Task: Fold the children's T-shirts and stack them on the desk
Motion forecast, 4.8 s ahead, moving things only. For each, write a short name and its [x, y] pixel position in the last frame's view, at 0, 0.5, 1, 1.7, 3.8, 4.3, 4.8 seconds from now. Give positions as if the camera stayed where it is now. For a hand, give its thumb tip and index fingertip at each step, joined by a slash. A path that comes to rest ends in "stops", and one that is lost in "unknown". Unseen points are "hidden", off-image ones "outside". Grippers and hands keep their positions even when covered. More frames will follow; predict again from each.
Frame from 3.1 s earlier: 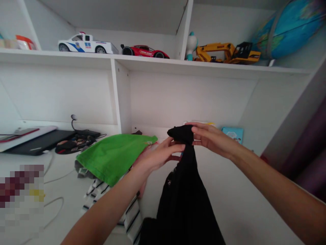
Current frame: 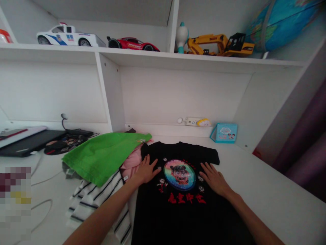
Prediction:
black T-shirt with cartoon print: [183, 191] [186, 190] [187, 191] [179, 191] [203, 170] [205, 150] [198, 189]
left hand: [160, 170]/[157, 159] [176, 213]/[177, 185] outside/[171, 230] [228, 220]/[236, 201] [147, 84]/[146, 85] [150, 163]/[162, 162] [151, 230]/outside
right hand: [202, 173]/[203, 164] [221, 179]/[224, 175] [245, 219]/[251, 222] [229, 217]/[233, 201] [272, 75]/[272, 82] [299, 157]/[298, 153] unknown

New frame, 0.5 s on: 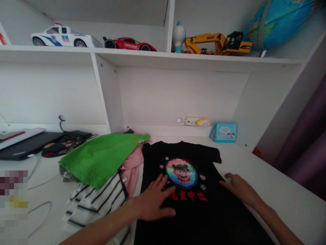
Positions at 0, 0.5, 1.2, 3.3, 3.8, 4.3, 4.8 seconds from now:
black T-shirt with cartoon print: [185, 191] [186, 192] [178, 193] [201, 171] [203, 151] [197, 191] [197, 190]
left hand: [174, 215]/[176, 186] outside/[169, 234] [227, 222]/[235, 202] [143, 85]/[143, 85] [147, 165]/[159, 164] [149, 233]/outside [163, 213]/[170, 209]
right hand: [220, 179]/[224, 175] [246, 220]/[252, 222] [229, 219]/[232, 203] [270, 73]/[271, 81] [299, 157]/[298, 152] unknown

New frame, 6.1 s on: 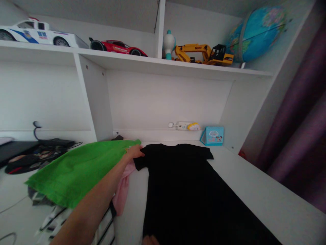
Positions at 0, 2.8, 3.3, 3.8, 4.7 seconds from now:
black T-shirt with cartoon print: [186, 194] hidden [180, 190] stops

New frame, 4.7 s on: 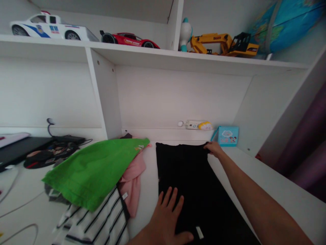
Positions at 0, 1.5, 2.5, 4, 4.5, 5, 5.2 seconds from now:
black T-shirt with cartoon print: [194, 193] [188, 207] [186, 206] [184, 204] [186, 214] [189, 228] [184, 218]
right hand: [203, 142]/[205, 142] outside unknown

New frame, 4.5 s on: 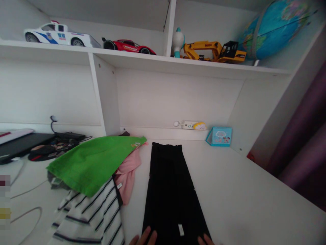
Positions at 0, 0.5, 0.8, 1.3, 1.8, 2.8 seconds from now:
black T-shirt with cartoon print: [171, 200] [171, 210] [171, 206] [171, 200] [170, 204] [169, 207]

